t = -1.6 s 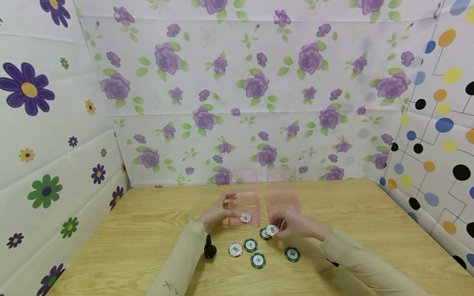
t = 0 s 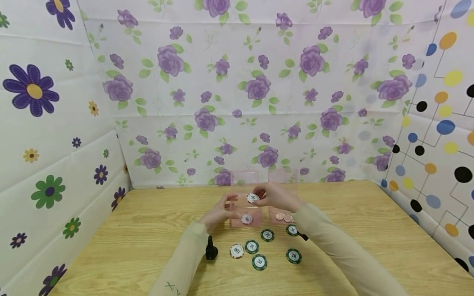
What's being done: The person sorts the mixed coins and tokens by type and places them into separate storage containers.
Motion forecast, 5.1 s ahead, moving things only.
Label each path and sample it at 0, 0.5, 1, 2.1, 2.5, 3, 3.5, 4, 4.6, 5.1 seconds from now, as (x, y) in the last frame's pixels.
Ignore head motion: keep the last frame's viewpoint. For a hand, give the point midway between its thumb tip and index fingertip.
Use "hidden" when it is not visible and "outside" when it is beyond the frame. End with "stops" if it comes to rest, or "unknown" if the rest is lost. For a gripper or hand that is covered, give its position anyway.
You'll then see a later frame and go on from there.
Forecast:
white poker chip: (253, 198) (248, 199) (252, 216) stops
green poker chip: (267, 235) (267, 235) (267, 235) (267, 235) (267, 235) (267, 235) (268, 236) (268, 238) (267, 234) (264, 225)
right hand: (250, 199) (245, 201) (246, 196) (258, 214) (263, 224) (265, 233) (264, 234) (265, 236) (263, 232) (260, 224)

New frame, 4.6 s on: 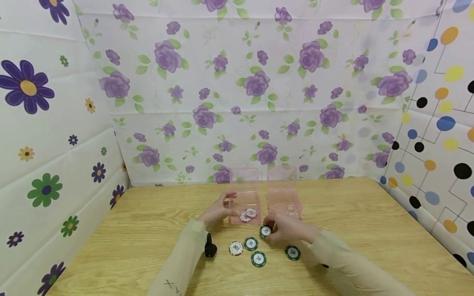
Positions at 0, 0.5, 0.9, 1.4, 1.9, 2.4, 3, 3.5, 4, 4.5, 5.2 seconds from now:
green poker chip: (266, 231) (263, 223) (261, 217) (255, 206) (249, 200) (246, 199) (240, 218) stops
right hand: (262, 230) (259, 221) (259, 216) (252, 207) (246, 202) (242, 199) (242, 194) (245, 201) (246, 214) (250, 228) (249, 238)

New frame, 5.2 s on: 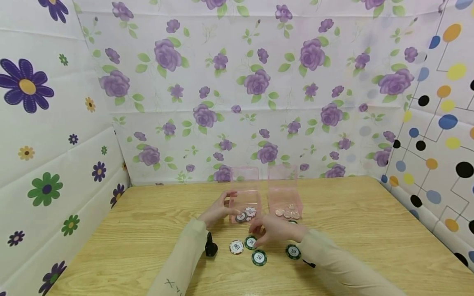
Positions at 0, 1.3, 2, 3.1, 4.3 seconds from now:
green poker chip: (251, 243) (254, 233) (255, 219) (254, 196) (252, 207)
right hand: (250, 237) (250, 232) (251, 218) (251, 197) (245, 192)

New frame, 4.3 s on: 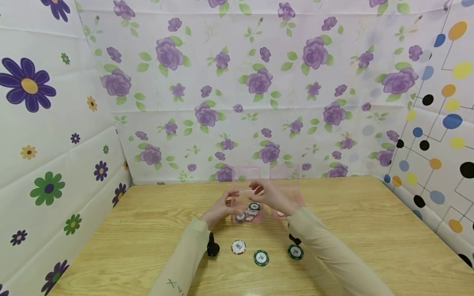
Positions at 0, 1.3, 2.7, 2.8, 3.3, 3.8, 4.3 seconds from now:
white poker chip: (238, 247) (238, 247) (238, 247) (238, 247) (240, 245) (242, 237) (247, 226)
right hand: (247, 192) (243, 219) (236, 244) (236, 244) (237, 243) (239, 236) (244, 225)

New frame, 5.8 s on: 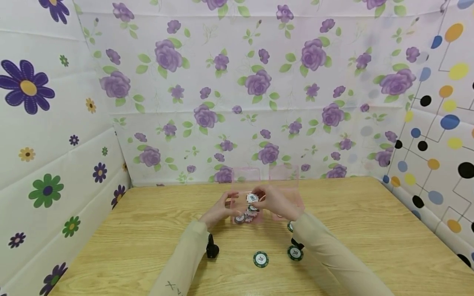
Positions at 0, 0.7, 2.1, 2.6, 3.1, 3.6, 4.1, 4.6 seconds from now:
white poker chip: (253, 198) (246, 198) (251, 208) stops
right hand: (249, 199) (242, 198) (250, 210) (255, 228) (259, 245) (260, 251) (258, 254) (257, 249)

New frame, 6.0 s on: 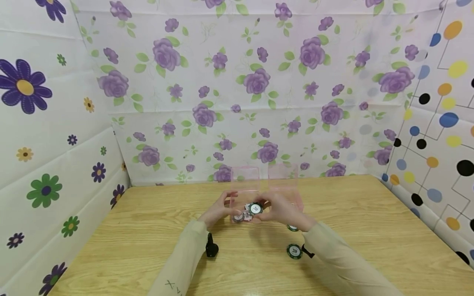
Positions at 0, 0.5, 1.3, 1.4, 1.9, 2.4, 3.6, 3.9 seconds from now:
green poker chip: (256, 209) (252, 199) (244, 197) (244, 197) (239, 211) stops
right hand: (251, 209) (248, 201) (240, 198) (239, 198) (240, 190) (248, 198) (283, 233) (287, 238)

